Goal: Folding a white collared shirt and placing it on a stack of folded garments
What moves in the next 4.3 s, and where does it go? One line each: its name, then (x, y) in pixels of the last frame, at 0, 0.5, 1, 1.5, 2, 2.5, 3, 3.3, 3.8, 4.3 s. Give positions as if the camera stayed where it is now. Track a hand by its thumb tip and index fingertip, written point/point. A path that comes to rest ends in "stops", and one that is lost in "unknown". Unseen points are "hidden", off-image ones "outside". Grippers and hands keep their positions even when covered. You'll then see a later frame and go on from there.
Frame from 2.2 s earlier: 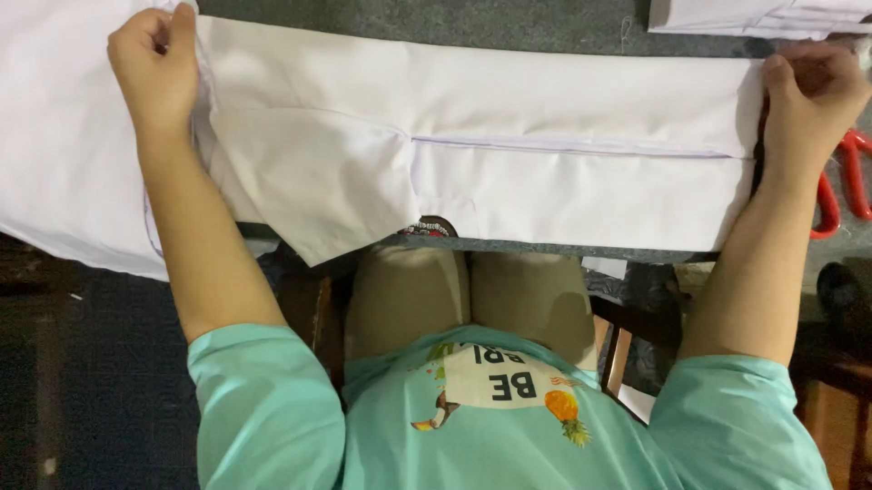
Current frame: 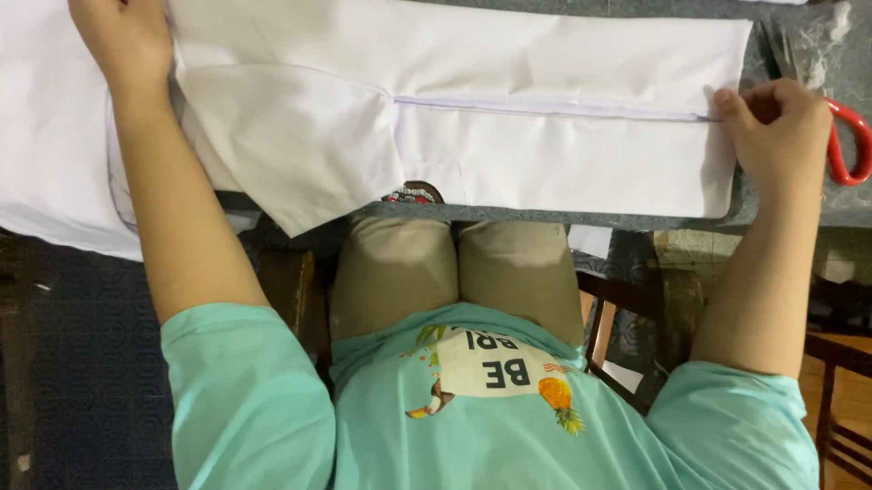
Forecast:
white collared shirt with badge: (450, 109) (448, 106) (446, 104) (439, 107) (436, 108) (446, 102) (468, 111) (478, 100) (475, 109) (468, 112)
right hand: (720, 92)/(741, 105) (726, 97)/(738, 104) (726, 92)/(778, 61) (666, 98)/(691, 50) (640, 94)/(666, 71) (412, 169)/(350, 141) (363, 114)/(372, 101) (379, 78)/(394, 99) (381, 78)/(398, 101) (352, 126)/(339, 97)

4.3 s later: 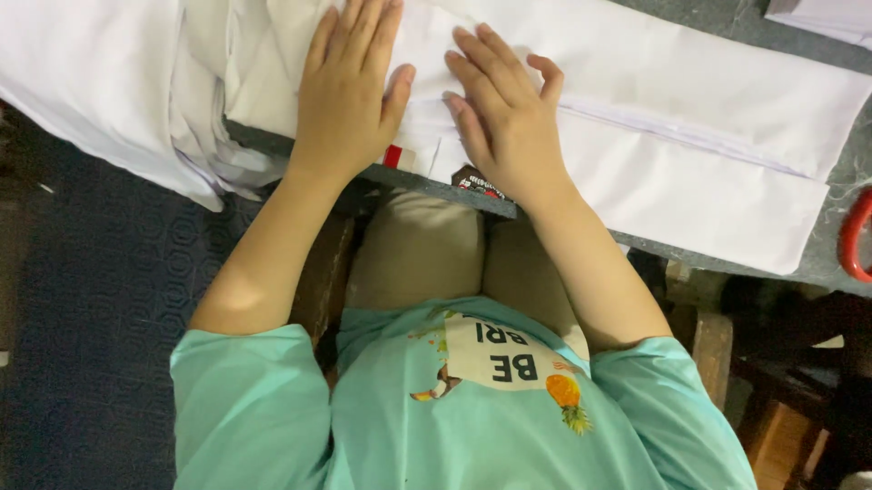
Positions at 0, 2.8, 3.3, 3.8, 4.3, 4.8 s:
white collared shirt with badge: (579, 106) outside (588, 19) (610, 76) (602, 69) (598, 59)
left hand: (411, 66)/(401, 1) (601, 24)/outside (543, 219)/(610, 224) (605, 265)/(652, 260) (593, 266)/(641, 256) (590, 277)/(638, 256)
right hand: (453, 95)/(448, 60) (760, 264)/(739, 272) (683, 251)/(686, 206) (681, 255)/(685, 239) (686, 260)/(682, 248) (702, 277)/(713, 216)

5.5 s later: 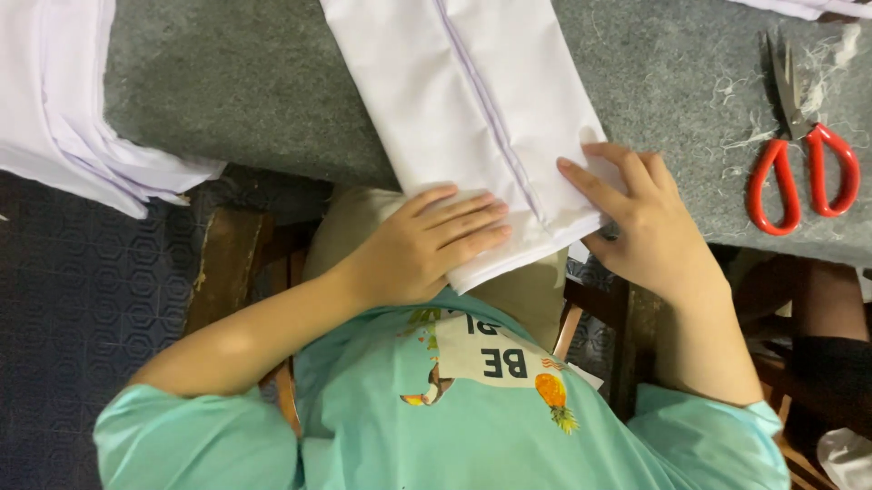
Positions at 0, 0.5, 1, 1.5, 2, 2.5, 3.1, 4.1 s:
white collared shirt with badge: (456, 48) (441, 65) (442, 65) (442, 64) (446, 62) (446, 63) (449, 64) (443, 55)
left hand: (460, 250)/(506, 234) (420, 275)/(468, 254) (417, 265)/(468, 244) (438, 276)/(478, 257) (432, 265)/(474, 256) (432, 262)/(478, 256) (431, 244)/(469, 233) (442, 249)/(470, 238)
right hand: (594, 226)/(564, 165) (593, 228)/(580, 176) (580, 229)/(576, 173) (609, 205)/(610, 183) (584, 244)/(609, 198) (578, 252)/(596, 195) (608, 232)/(629, 184) (582, 237)/(551, 190)

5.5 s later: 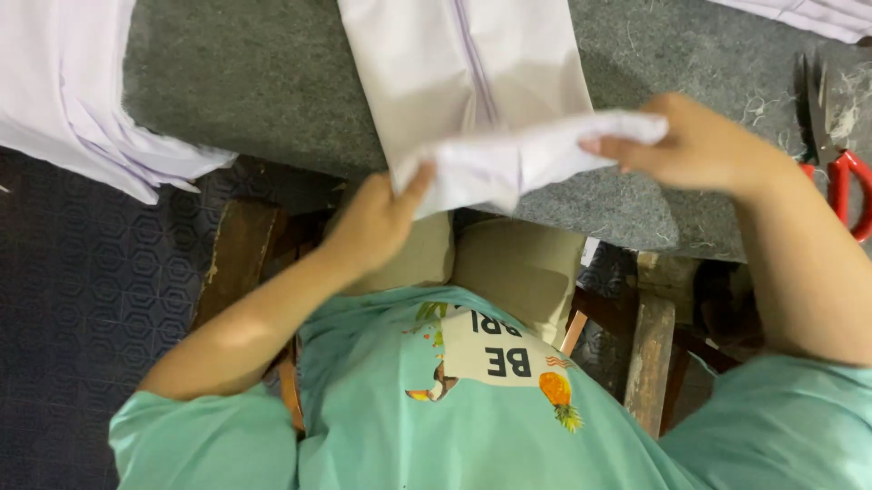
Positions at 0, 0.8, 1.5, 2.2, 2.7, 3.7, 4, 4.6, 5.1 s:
white collared shirt with badge: (466, 48) (457, 22) (458, 10) (457, 8) (456, 17) (464, 27) (479, 25) stops
left hand: (430, 174)/(425, 218) (424, 107)/(417, 47) (464, 110)/(468, 96) (463, 99)/(467, 90) (475, 97)/(478, 85) (476, 104)/(474, 101) (493, 94)/(492, 81) (481, 82)/(476, 81) (497, 91)/(492, 66)
right hand: (595, 149)/(587, 161) (552, 101)/(548, 77) (518, 114)/(498, 76) (537, 88)/(538, 85) (499, 86)/(490, 74) (497, 173)/(511, 171) (501, 165)/(510, 172) (551, 161)/(547, 162) (597, 139)/(604, 142)

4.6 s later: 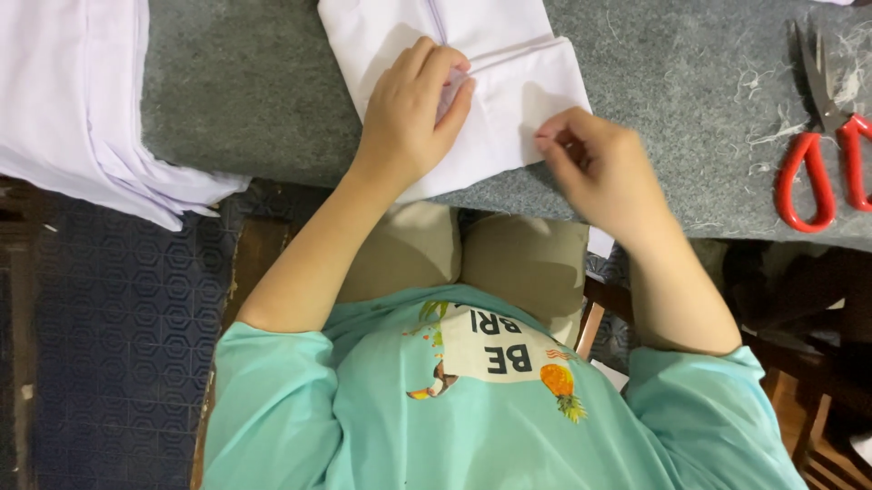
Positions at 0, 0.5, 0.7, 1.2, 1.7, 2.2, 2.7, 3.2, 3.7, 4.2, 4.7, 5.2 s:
white collared shirt with badge: (456, 24) (463, 23) (452, 27) (464, 23) (440, 6) (442, 16) (442, 27) (442, 36) (447, 43) (411, 32) (385, 24) outside
left hand: (465, 81)/(460, 81) (482, 88)/(474, 64) (518, 124)/(520, 73) (502, 80)/(474, 52) (506, 47)/(474, 49) (374, 91)/(350, 95) (370, 104)/(357, 95) (406, 202)/(401, 191) (399, 194)/(399, 198) (351, 199)/(355, 200) (313, 192)/(305, 178) (413, 193)/(404, 130)
right hand: (542, 150)/(539, 152) (587, 125)/(596, 127) (582, 128)/(581, 138) (582, 119)/(584, 131) (581, 111)/(600, 145) (588, 99)/(594, 123) (584, 100)/(597, 128) (583, 104)/(596, 128) (583, 109)/(593, 138) (548, 169)/(542, 169) (521, 160)/(515, 155) (405, 186)/(392, 124)

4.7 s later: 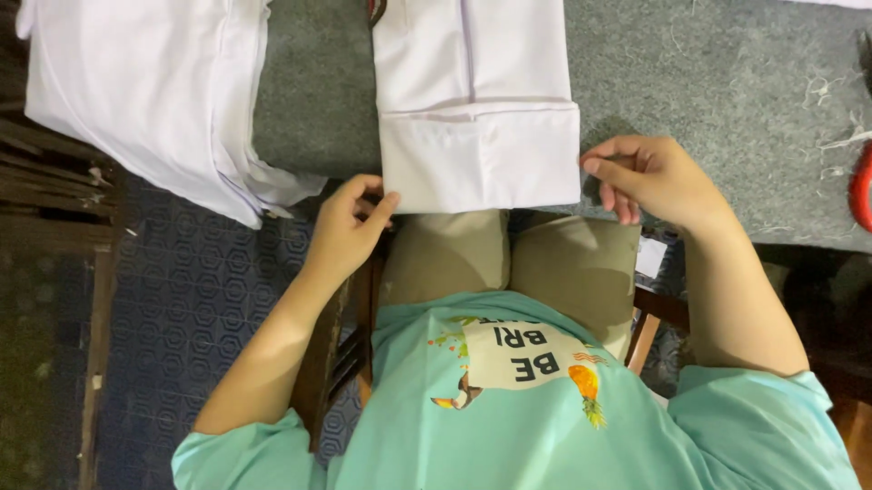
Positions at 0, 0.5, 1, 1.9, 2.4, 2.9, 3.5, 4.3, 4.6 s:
white collared shirt with badge: (470, 48) (470, 26) (470, 10) (468, 13) (470, 19) (472, 22) (473, 12) (473, 25) (473, 25)
left hand: (393, 195)/(385, 183) (487, 196)/(483, 138) (416, 139)/(406, 117) (494, 155)/(501, 101) (498, 150)/(502, 95) (429, 197)/(456, 173) (407, 186)/(427, 148) (399, 194)/(423, 178) (398, 177)/(422, 158)
right hand: (589, 167)/(581, 163) (483, 188)/(476, 132) (554, 135)/(566, 101) (564, 112)/(584, 90) (534, 172)/(524, 126) (506, 221)/(497, 140) (448, 209)/(451, 119) (551, 215)/(530, 164) (562, 177)/(542, 131)

